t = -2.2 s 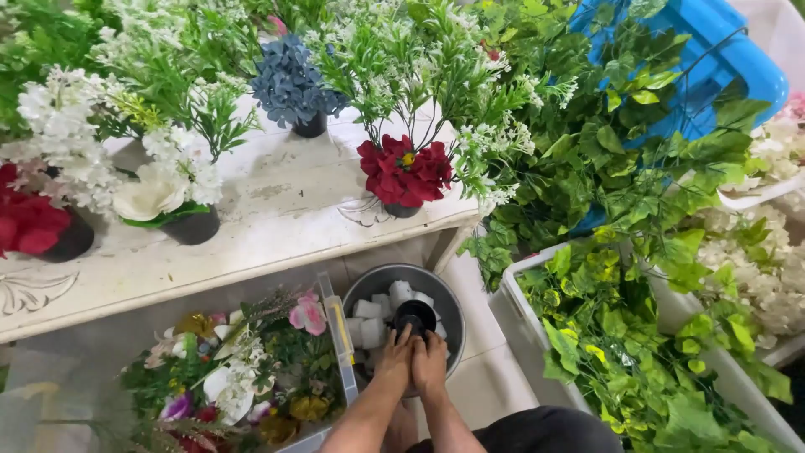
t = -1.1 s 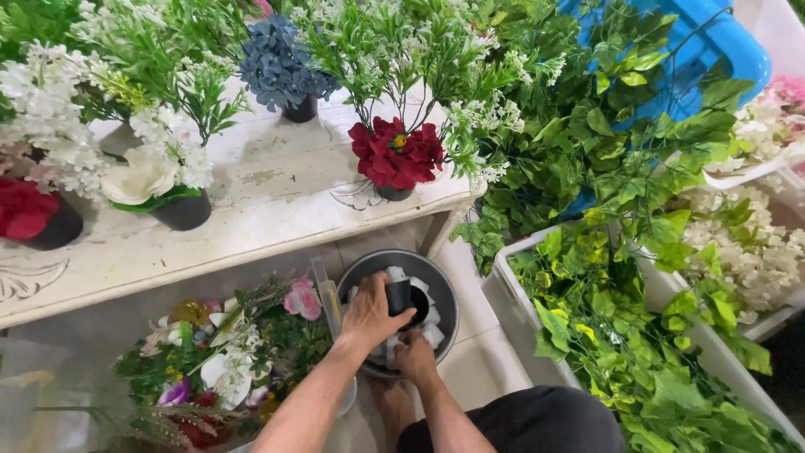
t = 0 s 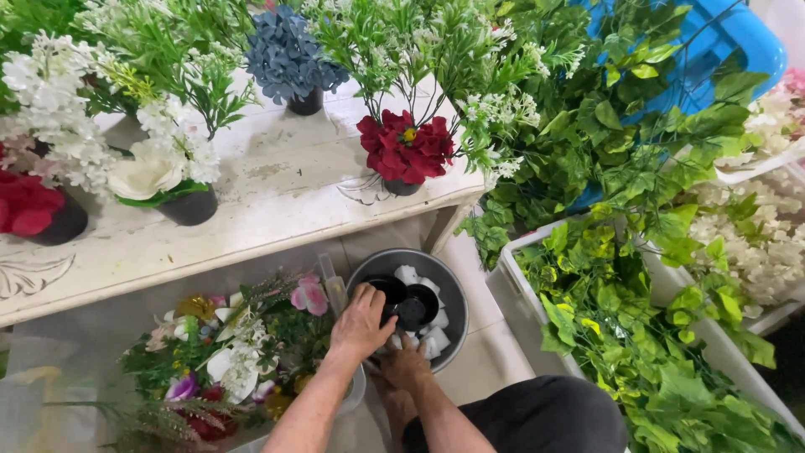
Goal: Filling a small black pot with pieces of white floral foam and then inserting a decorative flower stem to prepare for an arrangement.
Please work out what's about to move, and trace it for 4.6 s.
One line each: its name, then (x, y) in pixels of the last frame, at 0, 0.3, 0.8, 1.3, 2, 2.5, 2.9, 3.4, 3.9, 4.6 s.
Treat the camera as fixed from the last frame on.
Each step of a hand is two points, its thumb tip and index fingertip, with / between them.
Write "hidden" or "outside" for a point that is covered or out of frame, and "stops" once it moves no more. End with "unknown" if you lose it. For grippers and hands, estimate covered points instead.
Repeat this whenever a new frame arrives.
white foam block: hidden hidden hidden (430, 279) (387, 298) (402, 290) (391, 291) (386, 300) (378, 301) (377, 294)
left hand: (395, 317)/(381, 295) (400, 314)/(376, 294) (394, 320)/(372, 309) (390, 320)/(378, 275) (380, 325)/(377, 276) (386, 320)/(368, 274) (389, 322)/(370, 274) (391, 321)/(375, 272) (388, 323)/(387, 282) (394, 314)/(384, 281)
right hand: (367, 372)/(377, 354) (376, 359)/(388, 344) (388, 358)/(403, 333) (423, 283)/(446, 272) (378, 307)/(399, 299) (404, 305)/(410, 276) (397, 308)/(409, 261) (402, 311)/(382, 280) (404, 313)/(387, 291) (388, 332)/(385, 314)

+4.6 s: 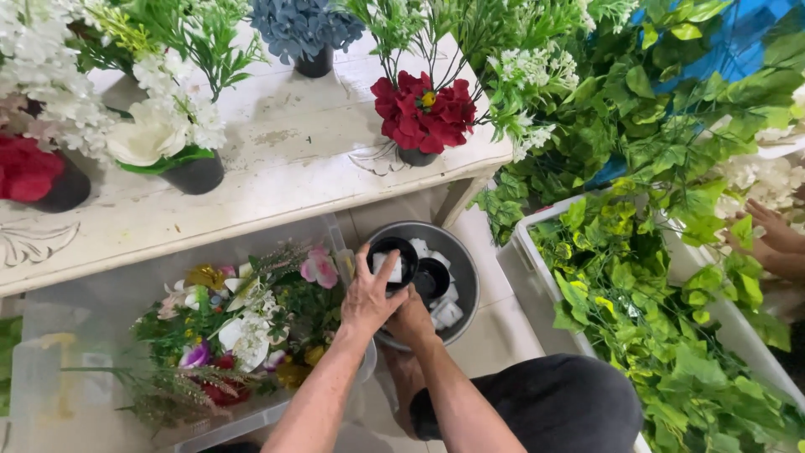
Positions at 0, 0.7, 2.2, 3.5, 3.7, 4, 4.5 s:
black plastic pot: (392, 262) (396, 265) (398, 268) (388, 240) (394, 241) (420, 246) (415, 252)
white foam block: (387, 267) (388, 271) (398, 277) (411, 254) (412, 257) (406, 256) (394, 249)
white foam block: hidden hidden (435, 254) (429, 273) (427, 275) (439, 289) (441, 292)
left hand: (405, 288)/(396, 254) (405, 292)/(397, 265) (407, 292)/(408, 261) (394, 271)/(412, 235) (392, 278)/(416, 228) (415, 279)/(416, 219) (422, 253)/(406, 220)
right hand: (397, 305)/(394, 287) (402, 307)/(401, 289) (423, 266)/(426, 235) (405, 274)/(424, 248) (403, 276)/(420, 250) (418, 281)/(410, 246) (423, 293)/(409, 243)

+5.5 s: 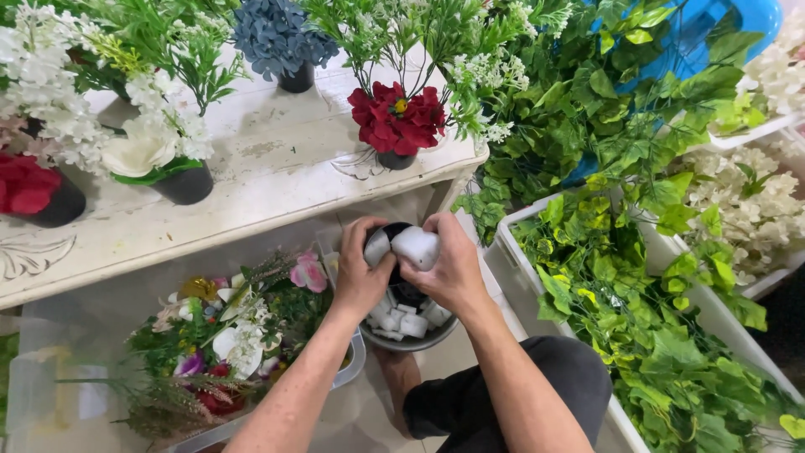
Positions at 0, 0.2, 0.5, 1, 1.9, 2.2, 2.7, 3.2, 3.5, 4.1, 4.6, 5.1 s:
white foam block: (376, 248) (380, 250) (378, 247) (371, 250) (377, 251) (371, 243) (383, 246) (380, 245) (390, 243) (392, 246) (389, 258) (400, 272)
white foam block: (416, 247) (413, 249) (409, 244) (409, 260) (406, 246) (402, 243) (410, 244) (408, 247) (415, 245) (418, 246) (400, 234) (398, 244)
left hand: (387, 253)/(382, 222) (389, 254)/(389, 225) (389, 250)/(387, 223) (384, 253)/(391, 226) (393, 254)/(399, 228) (384, 247)/(390, 220) (391, 236)/(400, 221) (398, 248)/(400, 221) (405, 245)/(402, 222) (406, 242)/(403, 227) (389, 235)/(371, 229) (407, 245)/(379, 240)
right hand: (401, 262)/(426, 229) (400, 262)/(421, 232) (399, 254)/(418, 228) (394, 275)/(391, 221) (389, 247)/(394, 223) (406, 233)/(395, 216) (408, 231)/(406, 225) (396, 271)/(395, 222) (398, 263)/(401, 221) (408, 266)/(403, 223) (410, 249)/(422, 223) (417, 242)/(414, 229)

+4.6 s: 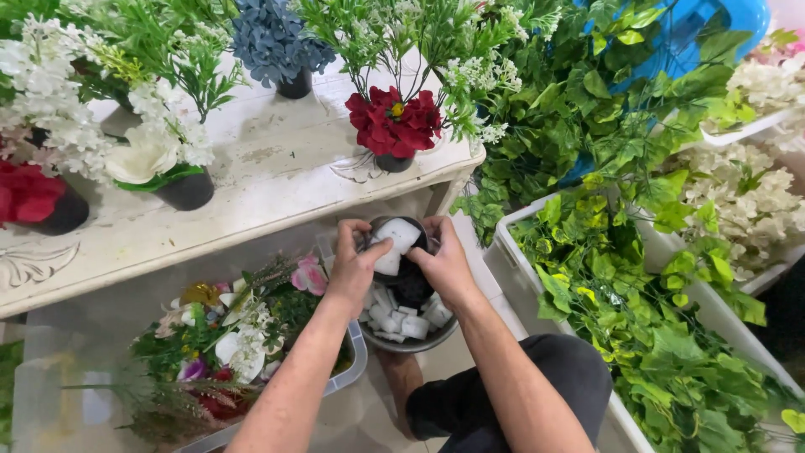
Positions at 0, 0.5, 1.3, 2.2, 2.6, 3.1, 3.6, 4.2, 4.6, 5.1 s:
black plastic pot: (398, 249) (400, 260) (378, 262) (381, 282) (377, 278) (381, 274) (376, 273) (365, 267) (391, 254) (399, 255)
white foam block: (387, 259) (399, 273) (379, 273) (385, 289) (382, 286) (387, 284) (379, 283) (376, 267) (374, 255) (379, 254)
white foam block: (399, 235) (397, 245) (372, 250) (376, 271) (371, 268) (375, 265) (370, 262) (354, 257) (385, 241) (392, 238)
white foam wedge: hidden hidden hidden hidden hidden (409, 268) (393, 267) (374, 261) (400, 247) (408, 253)
left hand: (387, 236)/(370, 231) (405, 246)/(378, 241) (381, 245)/(367, 238) (379, 266)/(367, 249) (374, 263)/(364, 248) (376, 260)/(365, 248) (370, 254)/(363, 242) (351, 252)/(349, 235) (389, 260)/(372, 232) (399, 232)/(391, 225)
right hand: (409, 250)/(420, 224) (416, 243)/(412, 230) (424, 266)/(420, 283) (402, 337)/(403, 320) (413, 324)/(414, 327) (410, 281)/(426, 271) (392, 286)/(401, 272) (371, 267)/(382, 234) (397, 238)/(390, 220) (408, 236)/(398, 221)

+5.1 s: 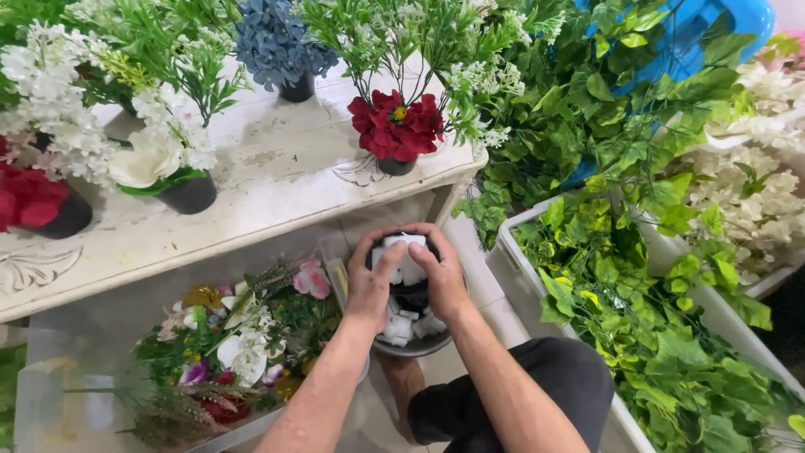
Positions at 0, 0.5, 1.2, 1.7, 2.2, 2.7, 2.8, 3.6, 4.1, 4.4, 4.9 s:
white foam block: (382, 260) (385, 261) (394, 272) (394, 271) (394, 270) (394, 269) (394, 270) (389, 266) stops
right hand: (411, 243)/(401, 228) (412, 242)/(404, 231) (414, 245)/(401, 231) (414, 249)/(404, 238) (412, 249)/(400, 234) (420, 245)/(402, 222) (421, 247)/(403, 224) (407, 263)/(404, 218) (404, 260)/(414, 231) (407, 251)/(420, 242) (414, 244)/(407, 225)

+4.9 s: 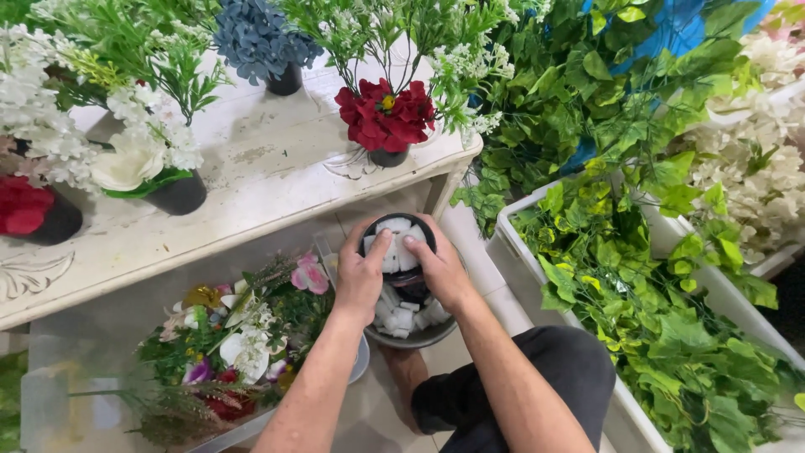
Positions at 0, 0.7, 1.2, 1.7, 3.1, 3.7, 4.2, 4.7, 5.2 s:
left hand: (387, 227)/(387, 215) (387, 233)/(393, 220) (388, 235)/(389, 216) (386, 235)/(382, 223) (377, 226)/(381, 212) (364, 223)/(387, 211) (396, 234)/(390, 222) (377, 229)/(387, 223) (391, 233)/(389, 212)
right hand: (407, 236)/(401, 217) (411, 235)/(398, 225) (418, 232)/(397, 216) (413, 246)/(396, 221) (393, 261)/(395, 214) (398, 262)/(390, 209) (409, 248)/(397, 225) (403, 237)/(389, 225) (413, 242)/(410, 206)

